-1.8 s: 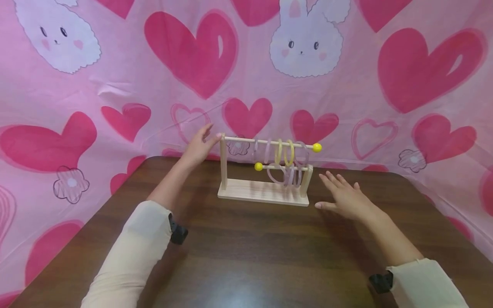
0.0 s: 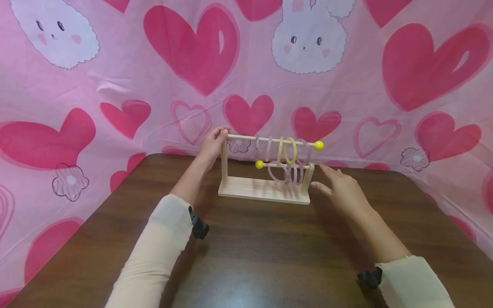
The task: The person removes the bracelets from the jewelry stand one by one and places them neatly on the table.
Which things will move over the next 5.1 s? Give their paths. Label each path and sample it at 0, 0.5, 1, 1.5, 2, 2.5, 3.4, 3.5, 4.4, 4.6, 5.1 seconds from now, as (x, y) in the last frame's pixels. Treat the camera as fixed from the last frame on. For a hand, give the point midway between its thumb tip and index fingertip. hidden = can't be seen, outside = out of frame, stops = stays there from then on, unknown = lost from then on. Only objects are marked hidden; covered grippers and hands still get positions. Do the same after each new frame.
translucent purple bracelet: (303, 151) (303, 151) (303, 151) (302, 151) (302, 151) (305, 149) (313, 146) (314, 146) (329, 145) (331, 144) (333, 139)
right hand: (317, 174) (315, 161) (309, 155) (308, 156) (308, 156) (311, 152) (318, 151) (318, 151) (332, 151) (336, 149) (340, 144)

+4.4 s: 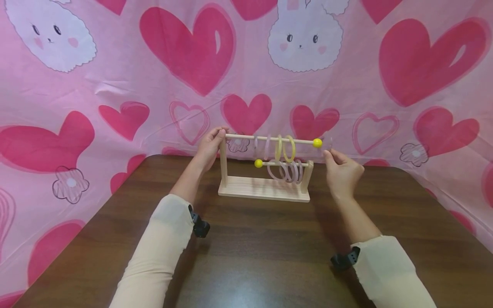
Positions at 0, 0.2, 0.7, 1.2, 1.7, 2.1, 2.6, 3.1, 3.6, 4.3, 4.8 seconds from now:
translucent purple bracelet: (327, 143) (329, 141) (331, 136) (319, 139) (306, 146) (293, 154) (279, 163) (264, 176) (251, 191) (242, 210) (239, 221)
right hand: (330, 148) (334, 146) (338, 141) (331, 143) (319, 150) (306, 157) (293, 166) (275, 178) (263, 191) (252, 206) (249, 216)

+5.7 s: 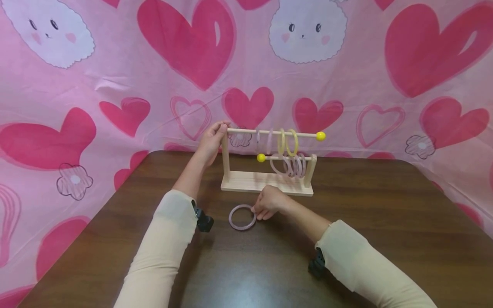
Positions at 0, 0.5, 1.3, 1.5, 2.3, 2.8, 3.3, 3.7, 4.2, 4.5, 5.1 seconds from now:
right hand: (253, 214) (253, 213) (256, 206) (258, 205) (266, 188) (269, 176) (282, 159) (294, 148) (301, 140) (296, 143) (296, 146)

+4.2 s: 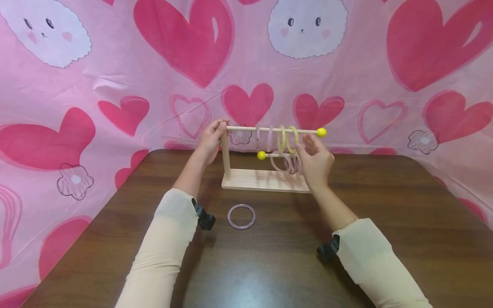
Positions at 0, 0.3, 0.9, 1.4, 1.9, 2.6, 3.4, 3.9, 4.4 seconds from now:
yellow bracelet: (292, 139) (292, 139) (293, 139) (293, 138) (295, 136) (300, 135) (308, 136) (311, 135) (320, 135)
right hand: (302, 137) (297, 140) (297, 143) (298, 142) (300, 140) (304, 139) (311, 140) (319, 139) (329, 138)

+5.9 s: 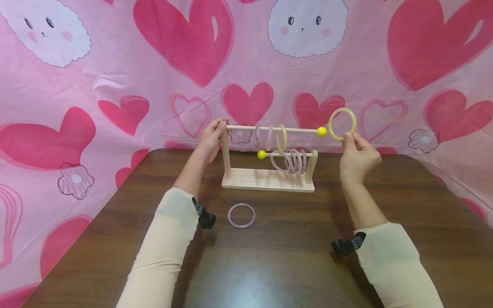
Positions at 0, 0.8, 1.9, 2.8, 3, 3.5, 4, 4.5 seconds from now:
yellow bracelet: (342, 124) (323, 127) (299, 144) (286, 163) (284, 167) (279, 179) (276, 193) (275, 205)
right hand: (351, 129) (336, 131) (314, 142) (297, 159) (295, 163) (290, 173) (285, 186) (282, 196)

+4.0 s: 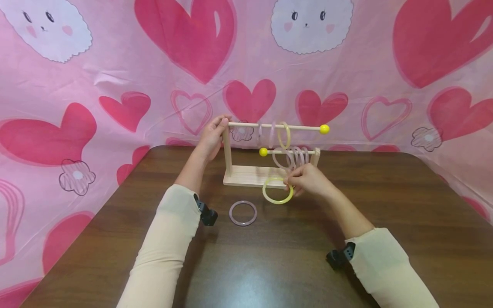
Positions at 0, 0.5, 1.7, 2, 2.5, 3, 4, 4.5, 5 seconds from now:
yellow bracelet: (278, 191) (276, 203) (277, 211) stops
right hand: (287, 184) (284, 194) (283, 202) (283, 202) (284, 200) (283, 198) (287, 161) (293, 149) (292, 141)

